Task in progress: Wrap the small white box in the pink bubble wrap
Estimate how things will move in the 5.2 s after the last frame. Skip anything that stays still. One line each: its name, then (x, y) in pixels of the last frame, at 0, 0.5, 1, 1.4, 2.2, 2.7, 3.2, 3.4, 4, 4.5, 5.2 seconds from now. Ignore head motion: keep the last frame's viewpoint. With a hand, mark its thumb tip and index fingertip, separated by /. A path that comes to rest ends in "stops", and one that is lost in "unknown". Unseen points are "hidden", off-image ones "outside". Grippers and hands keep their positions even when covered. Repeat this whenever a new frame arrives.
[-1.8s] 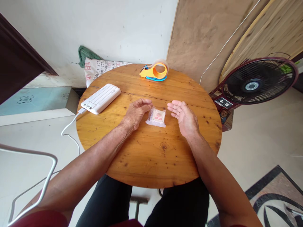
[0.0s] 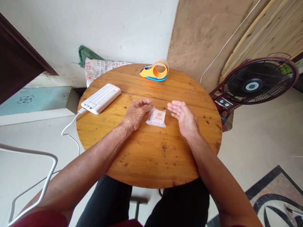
left hand: (154, 107)/(152, 103) (156, 108)/(153, 104) (160, 111)/(157, 105) (160, 112)/(157, 106) (158, 111)/(156, 105) (157, 110)/(156, 105) (152, 107)/(152, 103) (151, 107)/(152, 103) (149, 111)/(150, 104) (149, 110)/(150, 104) (151, 109)/(152, 106)
right hand: (182, 101)/(173, 103) (168, 110)/(169, 105) (164, 108)/(164, 107) (160, 111)/(160, 109) (161, 110)/(160, 110) (164, 107)/(161, 110) (173, 103)/(165, 105) (173, 103)/(166, 105) (174, 104)/(167, 106) (175, 102)/(168, 106) (171, 101)/(167, 105)

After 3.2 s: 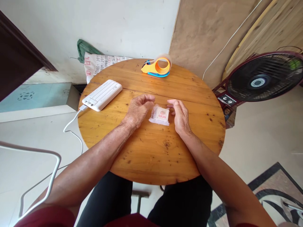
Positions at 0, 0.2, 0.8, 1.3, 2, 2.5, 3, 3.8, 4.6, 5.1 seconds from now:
left hand: (155, 104)/(155, 100) (154, 104)/(155, 100) (152, 108)/(153, 101) (151, 107)/(153, 101) (154, 106)/(155, 104) (159, 108)/(158, 102) (159, 108)/(158, 103) (161, 109)/(159, 104) (165, 110)/(161, 107) (167, 117)/(162, 100)
right hand: (177, 100)/(168, 102) (177, 100)/(169, 102) (178, 101)/(170, 103) (179, 100)/(171, 103) (174, 98)/(170, 102) (165, 110)/(164, 108) (164, 115)/(165, 111) (166, 107)/(164, 110) (165, 111)/(163, 109) (170, 103)/(168, 103)

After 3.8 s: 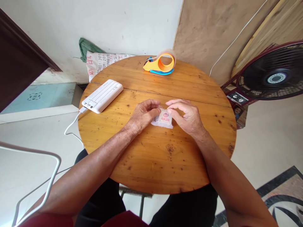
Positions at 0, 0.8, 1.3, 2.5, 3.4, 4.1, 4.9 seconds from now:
small white box with red logo: (165, 117) (165, 119) (167, 120) (170, 120) (170, 121) (168, 124) (168, 126)
pink bubble wrap sheet: (162, 119) (164, 121) (166, 118) (172, 116) stops
left hand: (163, 111)/(161, 105) (168, 112)/(164, 108) (170, 120)/(165, 101) (172, 128)/(166, 98) (174, 130)/(169, 98) (177, 130)/(168, 98) (171, 122)/(166, 101)
right hand: (170, 109)/(167, 112) (168, 114)/(166, 111) (174, 104)/(172, 105) (184, 96)/(181, 100) (185, 95)/(182, 100) (188, 93)/(184, 99) (174, 110)/(174, 103)

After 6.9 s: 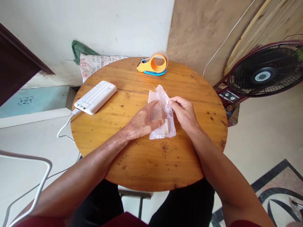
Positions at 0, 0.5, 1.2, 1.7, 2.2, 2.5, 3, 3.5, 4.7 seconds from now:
pink bubble wrap sheet: (161, 113) (160, 115) (160, 114) (163, 109) (165, 110) (166, 107) (160, 110) (162, 110) (158, 121)
left hand: (165, 121)/(160, 101) (160, 111)/(152, 97) (162, 117)/(159, 95) (156, 108)/(152, 93) (159, 116)/(154, 105) (147, 112)/(149, 105) (137, 108)/(139, 102) (149, 112)/(154, 106) unknown
right hand: (169, 101)/(168, 105) (170, 98)/(172, 101) (162, 109)/(162, 103) (174, 99)/(176, 104) (177, 98)/(178, 101) (180, 99)/(181, 99) (181, 105)/(181, 97) stops

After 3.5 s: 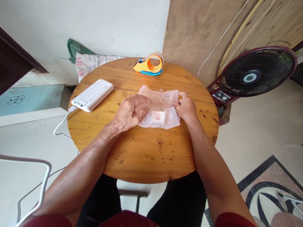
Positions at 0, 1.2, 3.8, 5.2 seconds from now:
small white box with red logo: (158, 117) (158, 117) (154, 120) (194, 120)
pink bubble wrap sheet: (158, 108) (154, 119) (145, 122) (151, 127)
right hand: (175, 103)/(177, 95) (176, 103)/(177, 94) (154, 130)/(149, 124) (195, 124)/(198, 112)

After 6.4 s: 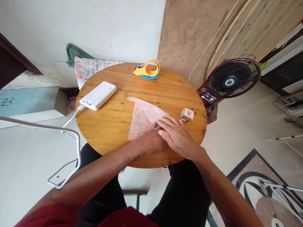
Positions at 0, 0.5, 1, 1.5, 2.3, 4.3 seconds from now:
small white box with red logo: (187, 115) (187, 115) (187, 115) (187, 115) (187, 115) (163, 120)
pink bubble wrap sheet: (147, 120) (152, 116) (154, 115) (154, 116) (153, 116) (148, 115)
left hand: (168, 140)/(171, 136) (167, 139)/(177, 133) (145, 137)/(150, 129) (153, 116)/(157, 108) (161, 129)/(160, 111) (160, 132)/(160, 115)
right hand: (159, 129)/(155, 124) (163, 110)/(160, 104) (161, 109)/(158, 102) (160, 109)/(158, 102) (163, 107)/(162, 100) (162, 130)/(156, 115)

